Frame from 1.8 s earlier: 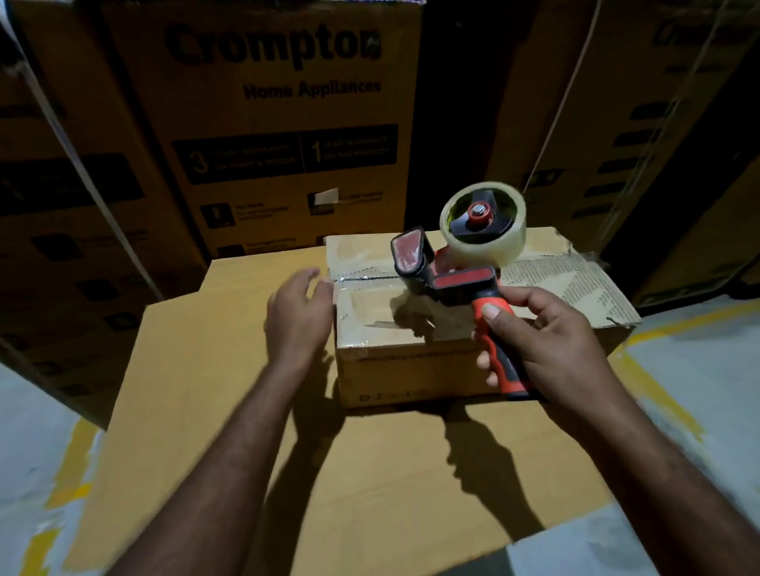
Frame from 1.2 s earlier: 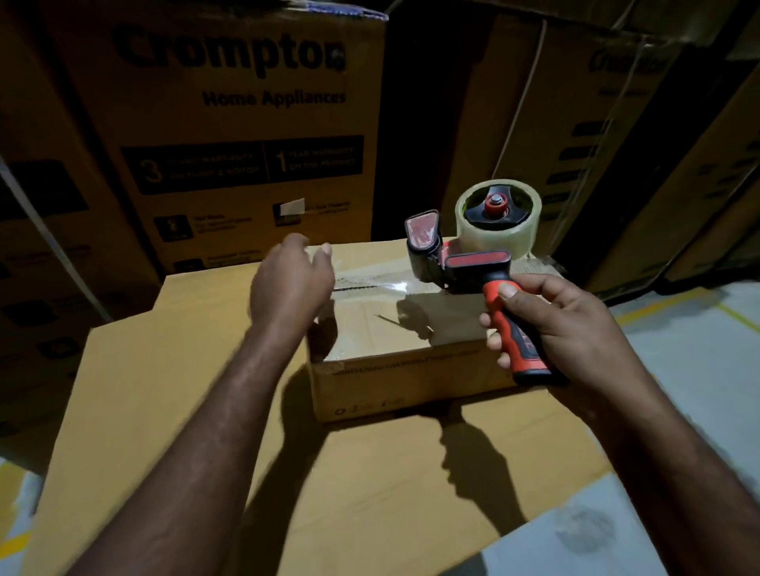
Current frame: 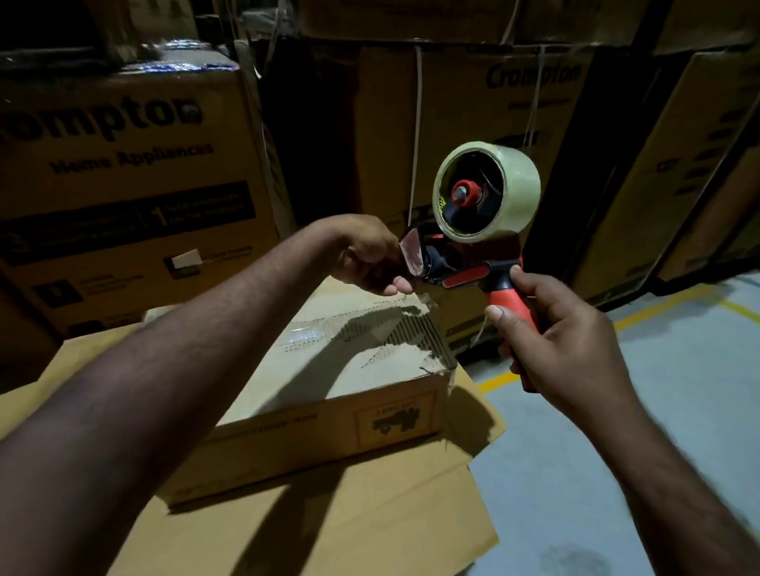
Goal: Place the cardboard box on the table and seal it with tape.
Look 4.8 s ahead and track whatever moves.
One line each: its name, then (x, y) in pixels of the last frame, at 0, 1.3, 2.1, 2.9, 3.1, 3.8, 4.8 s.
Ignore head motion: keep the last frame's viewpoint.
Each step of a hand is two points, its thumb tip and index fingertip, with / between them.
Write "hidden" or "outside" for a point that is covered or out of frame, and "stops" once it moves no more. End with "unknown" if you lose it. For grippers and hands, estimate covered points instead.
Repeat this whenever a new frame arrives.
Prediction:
red and black tape dispenser: (484, 252) (414, 272) (426, 277) (461, 304) (454, 302) (470, 328) (453, 347)
small cardboard box with torn pale top: (309, 386) (309, 386) (309, 386) (309, 386) (309, 386) (280, 373) (238, 364)
left hand: (405, 260)/(411, 273) (394, 259)/(390, 259) (405, 267)/(402, 277) (424, 291)/(424, 297) (420, 305)/(433, 306) (431, 315)/(431, 327) (425, 315)/(422, 333)
right hand: (494, 312)/(509, 268) (411, 315)/(431, 284) (422, 317)/(439, 290) (467, 340)/(478, 308) (462, 339)/(476, 306) (479, 375)/(488, 341) (461, 397)/(471, 360)

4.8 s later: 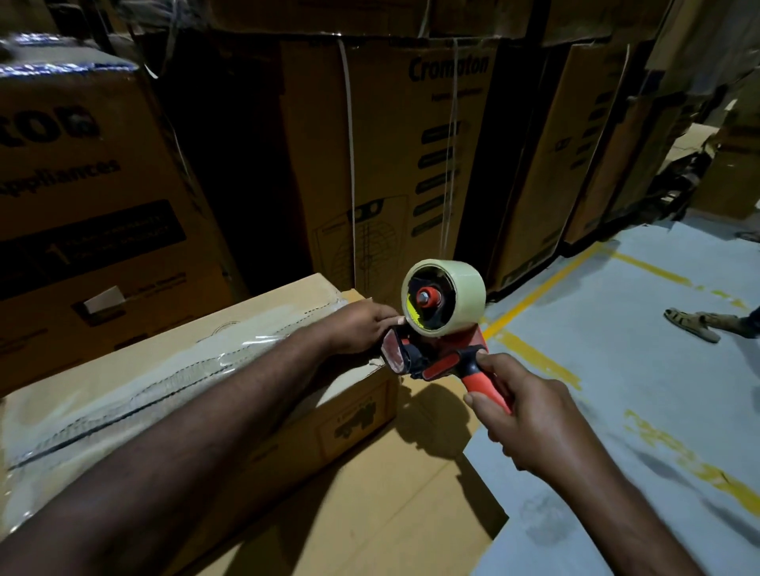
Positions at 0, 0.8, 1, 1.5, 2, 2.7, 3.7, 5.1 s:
red and black tape dispenser: (448, 347) (457, 387) (461, 390) (446, 394) (443, 393) (437, 416) (331, 403) (329, 408)
left hand: (404, 318)/(402, 336) (397, 354)/(393, 351) (393, 354)/(392, 352) (400, 351)/(399, 353) (396, 353)/(396, 342) (389, 358)/(375, 353) (275, 446)/(277, 426) (138, 471)/(114, 422)
right hand: (466, 396)/(468, 357) (473, 454)/(480, 410) (473, 462)/(481, 414) (460, 460)/(466, 415) (455, 452)/(460, 411) (456, 456)/(456, 432) (309, 433)/(339, 441) (206, 369)/(215, 361)

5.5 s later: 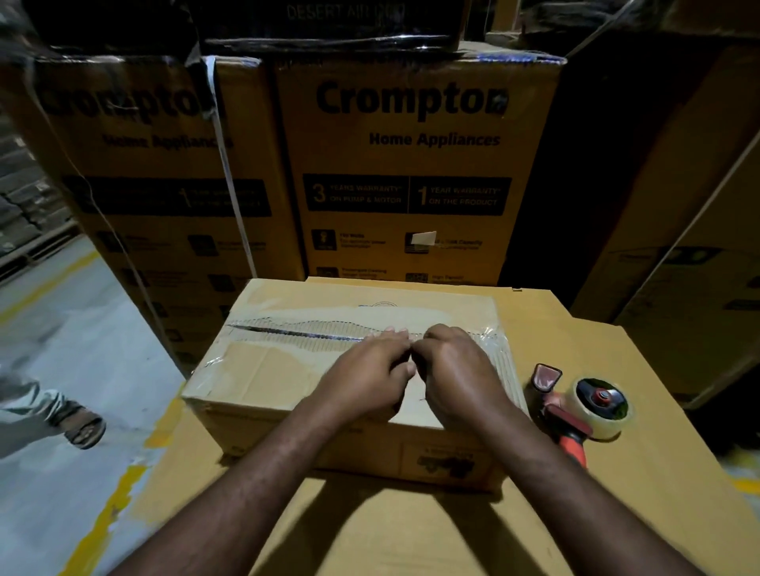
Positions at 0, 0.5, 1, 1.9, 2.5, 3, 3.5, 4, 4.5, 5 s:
small cardboard box with torn pale top: (356, 380) (356, 380) (356, 380) (381, 374) (368, 361) (360, 361) (360, 361) (379, 375) (377, 411) (383, 403)
left hand: (413, 359)/(419, 332) (392, 363)/(396, 345) (347, 350)/(343, 338) (237, 316)/(236, 346) (223, 335)/(243, 334) (218, 302)/(224, 297) (217, 309)/(232, 311) (219, 322)/(219, 337) (278, 386)/(263, 394) (376, 278)/(368, 260)
right hand: (426, 367)/(412, 360) (447, 359)/(439, 357) (520, 355)/(508, 350) (477, 303)/(497, 312) (200, 383)/(219, 338) (196, 382)/(220, 335) (206, 423)/(211, 363) (248, 369)/(275, 348) (315, 373)/(340, 338) (335, 389)/(360, 339)

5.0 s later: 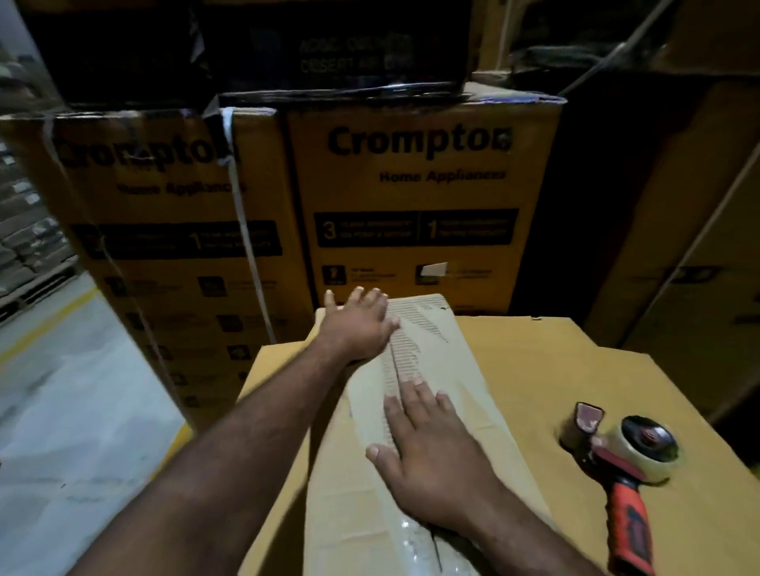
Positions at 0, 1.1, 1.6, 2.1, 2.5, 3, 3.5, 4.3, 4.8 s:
small cardboard box with torn pale top: (410, 445) (412, 453) (412, 453) (412, 453) (399, 446) (426, 467) outside outside outside
left hand: (395, 315)/(384, 296) (378, 297)/(371, 309) (376, 292)/(372, 303) (393, 325)/(393, 307) (380, 487)/(353, 431) (388, 549)/(355, 522) (750, 364)/(705, 356) outside outside
right hand: (371, 439)/(389, 381) (367, 338)/(375, 322) (371, 402)/(382, 370) (380, 449)/(388, 403) (469, 479)/(469, 422) outside/(552, 446) outside outside outside

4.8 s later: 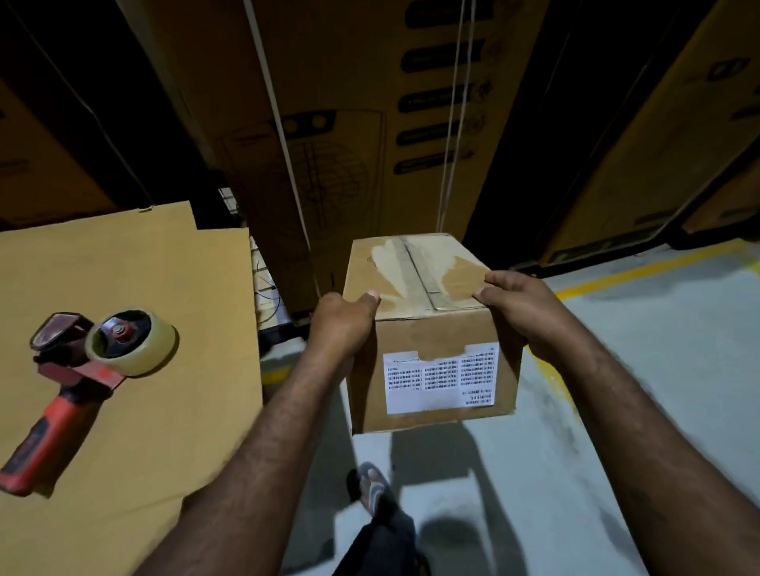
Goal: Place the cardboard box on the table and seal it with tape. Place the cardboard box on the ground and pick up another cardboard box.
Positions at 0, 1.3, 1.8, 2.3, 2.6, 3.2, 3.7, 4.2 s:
small cardboard box with torn pale top: (430, 327) (395, 366) (390, 348) (395, 331) (392, 319) (406, 339) (406, 339) hidden
left hand: (374, 285)/(364, 301) (358, 343)/(357, 352) (360, 348)/(338, 344) (369, 358)/(362, 362) (377, 330)/(364, 331) (361, 290)/(360, 296) outside outside

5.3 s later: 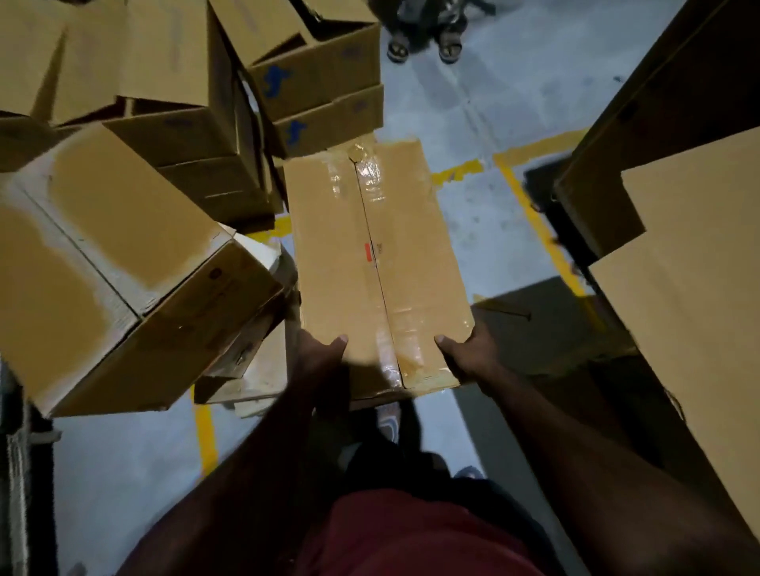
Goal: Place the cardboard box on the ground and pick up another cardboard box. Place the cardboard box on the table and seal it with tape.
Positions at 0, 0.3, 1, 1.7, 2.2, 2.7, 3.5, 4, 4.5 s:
larger cardboard box with red mark: (374, 271) (379, 248) outside outside outside outside stops
left hand: (347, 337)/(316, 325) (337, 288)/(308, 285) outside outside outside outside unknown
right hand: (437, 342)/(450, 332) (448, 300)/(462, 299) outside outside outside outside unknown

